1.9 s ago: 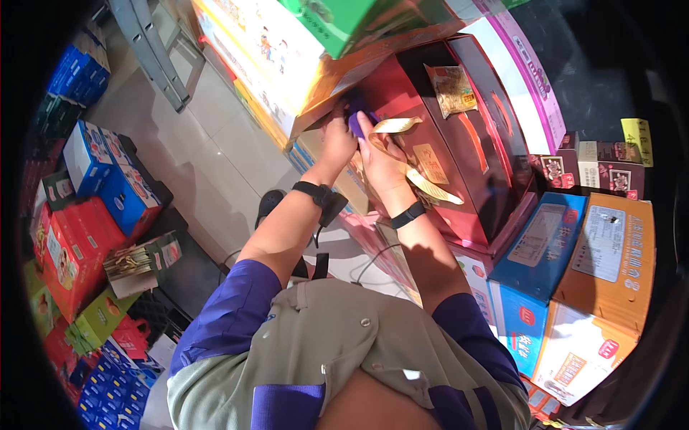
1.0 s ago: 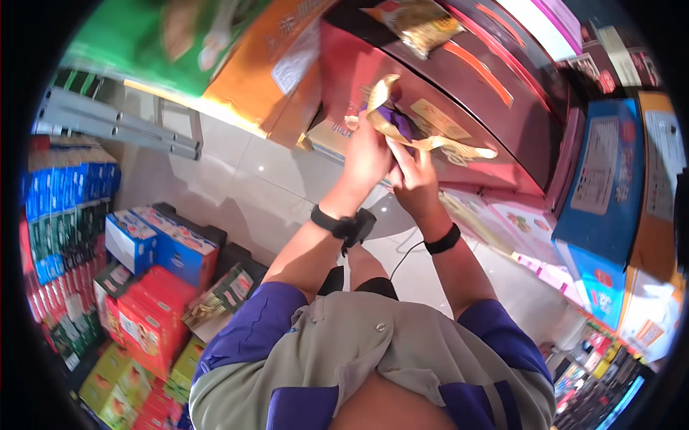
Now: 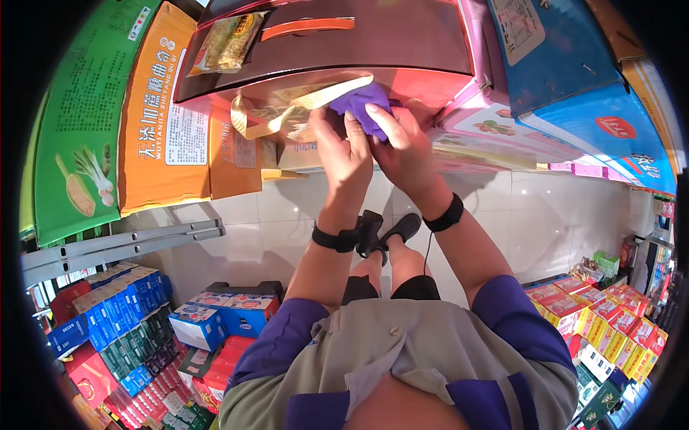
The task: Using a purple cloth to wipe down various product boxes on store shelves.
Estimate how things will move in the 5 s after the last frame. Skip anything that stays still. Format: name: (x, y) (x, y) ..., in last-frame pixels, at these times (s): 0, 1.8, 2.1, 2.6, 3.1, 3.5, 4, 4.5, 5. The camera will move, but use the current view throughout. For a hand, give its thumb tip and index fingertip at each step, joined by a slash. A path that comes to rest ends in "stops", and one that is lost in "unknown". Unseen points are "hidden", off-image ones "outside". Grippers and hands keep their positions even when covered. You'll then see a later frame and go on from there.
purple cloth: (363, 106) (419, 115) (425, 100) (416, 116) (397, 127) (398, 140) (411, 119) (400, 143) (380, 141)
left hand: (352, 113)/(335, 96) (403, 118)/(399, 103) (418, 104)/(414, 90) (405, 119)/(399, 109) (386, 130)/(380, 122) (383, 140)/(379, 137) (414, 127)/(395, 114) (393, 145)/(385, 144) (373, 143)/(370, 139)
right hand: (370, 135)/(365, 106) (413, 137)/(429, 111) (414, 129)/(439, 103) (407, 145)/(431, 116) (398, 147)/(408, 122) (397, 154)/(401, 136) (405, 147)/(423, 123) (401, 158)/(406, 140) (387, 151)/(383, 137)

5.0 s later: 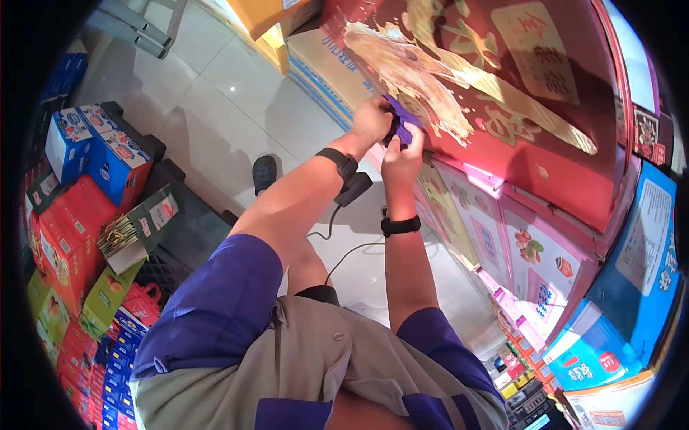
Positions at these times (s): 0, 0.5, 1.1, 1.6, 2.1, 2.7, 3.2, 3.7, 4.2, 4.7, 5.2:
purple cloth: (399, 120) (362, 58) (373, 78) (333, 39) (427, 85) (497, 157) (572, 192) (646, 168) (603, 117) (598, 76) (600, 85)
left hand: (389, 114)/(389, 108) (357, 70)/(353, 52) (369, 79)/(365, 70) (334, 43)/(325, 32) (415, 100)/(413, 77) (478, 149)/(485, 128) (572, 175)/(572, 142) (633, 130)/(644, 122) (578, 105)/(594, 86) (604, 61)/(616, 54) (594, 72)/(591, 73)
right hand: (399, 137)/(411, 123) (367, 82)/(369, 62) (379, 95)/(379, 75) (348, 49)/(340, 33) (436, 132)/(442, 106) (482, 194)/(509, 177) (541, 229)/(583, 208) (619, 202)/(659, 191) (588, 120)/(611, 109) (602, 90)/(617, 73) (585, 72)/(594, 79)

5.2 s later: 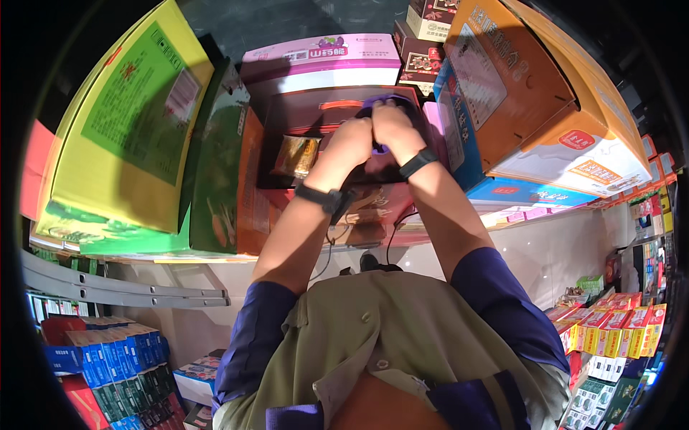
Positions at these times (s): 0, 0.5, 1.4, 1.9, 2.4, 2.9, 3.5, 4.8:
purple cloth: (380, 118) (385, 116) (369, 116) (338, 117) (330, 125) (387, 133) (361, 139) (538, 138)
left hand: (366, 136)/(369, 132) (376, 119)/(377, 118) (358, 130)/(361, 126) (325, 121)/(323, 121) (302, 121)/(303, 123) (372, 124)/(367, 113) (346, 134)/(346, 133) (526, 144)/(533, 106)
right hand: (374, 122)/(382, 109) (382, 107)/(397, 96) (355, 113)/(352, 92) (320, 109)/(304, 102) (295, 105)/(284, 102) (378, 110)/(373, 109) (371, 134)/(375, 114) (536, 168)/(548, 146)

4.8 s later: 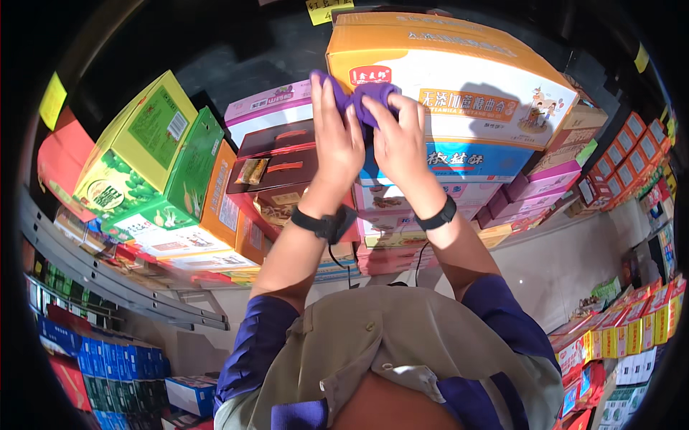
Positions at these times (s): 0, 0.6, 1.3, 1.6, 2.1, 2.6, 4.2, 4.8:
purple cloth: (356, 99) (414, 139) (485, 128) (520, 100) (521, 132) (523, 136) (348, 82) (354, 112)
left hand: (353, 108)/(328, 79) (400, 148)/(419, 125) (452, 146)/(472, 126) (497, 114)/(518, 95) (498, 138)/(519, 130) (503, 140)/(525, 125) (341, 102)/(331, 76) (376, 136)/(372, 113)
right hand: (381, 125)/(367, 100) (429, 145)/(424, 132) (470, 148)/(495, 123) (516, 111)/(537, 89) (509, 142)/(531, 126) (517, 145)/(538, 133) (350, 108)/(324, 75) (343, 135)/(333, 123)

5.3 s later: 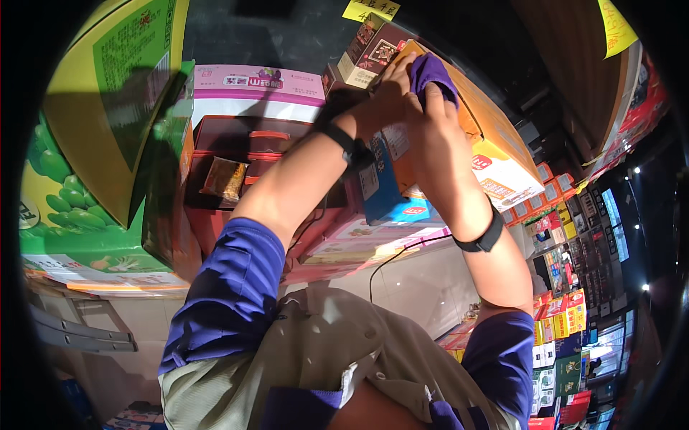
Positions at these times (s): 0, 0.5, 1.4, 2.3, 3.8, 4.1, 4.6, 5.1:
purple cloth: (431, 77) (393, 129) (495, 119) (494, 125) (454, 117) (475, 107) (441, 73) (441, 63)
left hand: (429, 97)/(434, 72) (404, 146)/(408, 132) (475, 108)/(479, 97) (488, 137)/(462, 135) (488, 117)/(451, 101) (478, 118)/(455, 92) (450, 71)/(424, 65) (460, 85)/(428, 72)
right hand: (421, 126)/(410, 93) (391, 168)/(389, 146) (492, 153)/(511, 124) (491, 146)/(494, 123) (468, 110)/(453, 78) (482, 114)/(480, 111) (452, 78)/(452, 80) (445, 74)/(419, 51)

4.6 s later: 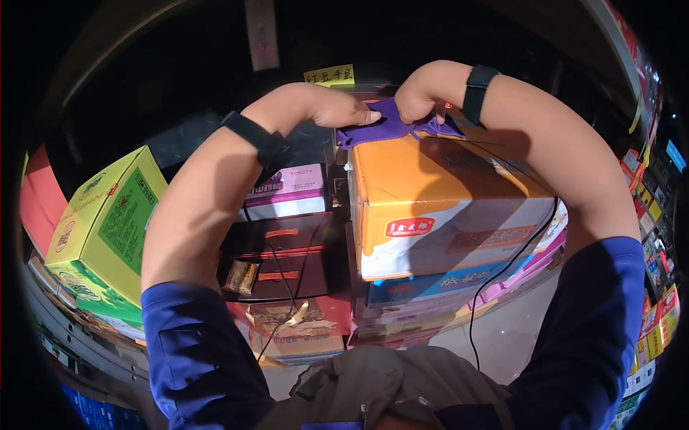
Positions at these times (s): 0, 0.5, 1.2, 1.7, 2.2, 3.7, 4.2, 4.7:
purple cloth: (390, 123) (372, 116) (466, 144) (470, 149) (516, 144) (515, 231) (480, 283) (486, 268)
left hand: (382, 118)/(370, 124) (381, 133)/(362, 134) (461, 175)/(431, 149) (487, 175)/(468, 165) (537, 179)/(514, 168) (502, 255)/(512, 236) (474, 297)/(479, 292) (477, 288)/(483, 277)
right hand: (406, 120)/(416, 120) (391, 122)/(359, 112) (488, 156)/(463, 136) (480, 138)/(446, 126) (524, 148)/(512, 137) (516, 246)/(533, 224) (479, 293)/(496, 276) (492, 280)/(503, 261)

